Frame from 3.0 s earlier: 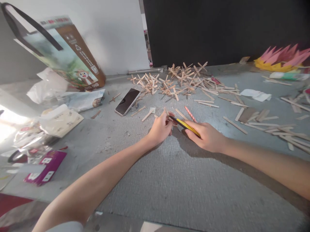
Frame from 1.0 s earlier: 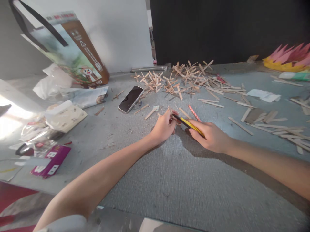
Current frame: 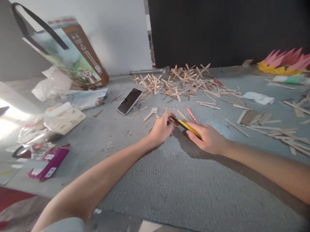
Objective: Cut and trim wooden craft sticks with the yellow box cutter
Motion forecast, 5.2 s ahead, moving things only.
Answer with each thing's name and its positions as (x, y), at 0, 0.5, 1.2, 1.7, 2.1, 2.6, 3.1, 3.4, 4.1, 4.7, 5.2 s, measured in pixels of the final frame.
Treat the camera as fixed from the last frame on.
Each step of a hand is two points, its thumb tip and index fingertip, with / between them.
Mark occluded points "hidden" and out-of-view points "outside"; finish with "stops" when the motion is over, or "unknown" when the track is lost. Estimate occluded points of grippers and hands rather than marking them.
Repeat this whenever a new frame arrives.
right hand: (186, 133)/(178, 126) (187, 133)/(179, 126) (187, 132)/(179, 127) (187, 132)/(179, 128) (186, 132)/(179, 129) (186, 132)/(177, 125) (186, 132)/(178, 126) (186, 132)/(178, 128) (186, 132)/(182, 132) stops

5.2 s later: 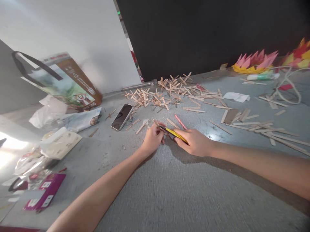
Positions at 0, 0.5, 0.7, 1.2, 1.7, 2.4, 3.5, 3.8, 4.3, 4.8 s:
right hand: (175, 139)/(172, 138) (175, 140)/(173, 139) (175, 139)/(173, 139) (175, 139)/(172, 139) (175, 140)/(171, 138) (175, 140)/(171, 138) (175, 140)/(172, 139) (177, 140)/(167, 131) (176, 140)/(168, 135) (176, 139)/(168, 133)

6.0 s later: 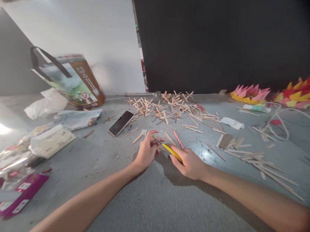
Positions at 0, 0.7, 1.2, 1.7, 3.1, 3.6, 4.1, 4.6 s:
yellow box cutter: (171, 151) (171, 150) (170, 154) (174, 147) (175, 143) (178, 142) (185, 136) (199, 133)
wooden craft stick: (155, 139) (155, 140) (143, 134) (147, 132) (145, 125) (140, 126) (137, 126) (136, 126)
wooden craft stick piece: hidden (161, 148) (152, 142) stops
left hand: (159, 143)/(158, 133) (158, 141)/(152, 129) (147, 132)/(144, 125) (153, 132)/(144, 120) (148, 127)/(146, 132) (144, 126)/(141, 132) (140, 125)/(138, 131) (138, 125)/(137, 132)
right hand: (171, 156)/(164, 150) (172, 154)/(165, 149) (173, 159)/(163, 150) (174, 151)/(167, 143) (176, 148)/(168, 137) (179, 147)/(172, 133) (187, 145)/(183, 130) (199, 143)/(198, 127)

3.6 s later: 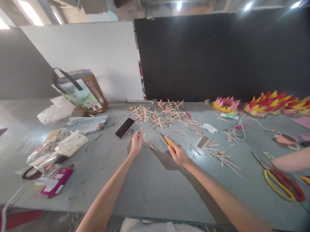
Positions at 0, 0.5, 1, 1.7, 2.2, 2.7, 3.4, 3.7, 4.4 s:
yellow box cutter: (169, 143) (174, 139) (183, 137) (177, 141) (178, 142) (174, 139) (171, 140) stops
wooden craft stick: (141, 131) (139, 131) (138, 131) (137, 132) (137, 132) (148, 129) (161, 132) stops
left hand: (144, 131)/(142, 135) (141, 130)/(140, 135) (140, 130)/(139, 135) (139, 130)/(137, 136) (140, 130)/(138, 135) (155, 131)/(153, 131) (165, 135)/(163, 133) stops
right hand: (169, 147)/(165, 137) (175, 145)/(172, 135) (183, 143)/(183, 132) (179, 147)/(175, 137) (179, 147)/(175, 137) (176, 143)/(172, 134) (176, 145)/(170, 136) stops

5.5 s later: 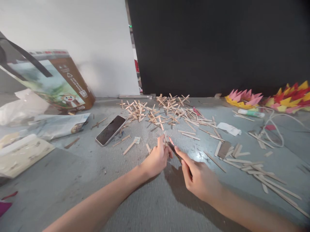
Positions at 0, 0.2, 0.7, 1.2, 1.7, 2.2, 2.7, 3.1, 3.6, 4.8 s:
right hand: (183, 164)/(175, 148) (183, 165)/(175, 150) (184, 161)/(174, 148) (182, 159)/(174, 148) (182, 159)/(174, 146) (179, 158)/(172, 145) (179, 158)/(171, 146) (178, 155)/(170, 145) (178, 153)/(170, 144) (180, 149)/(172, 144)

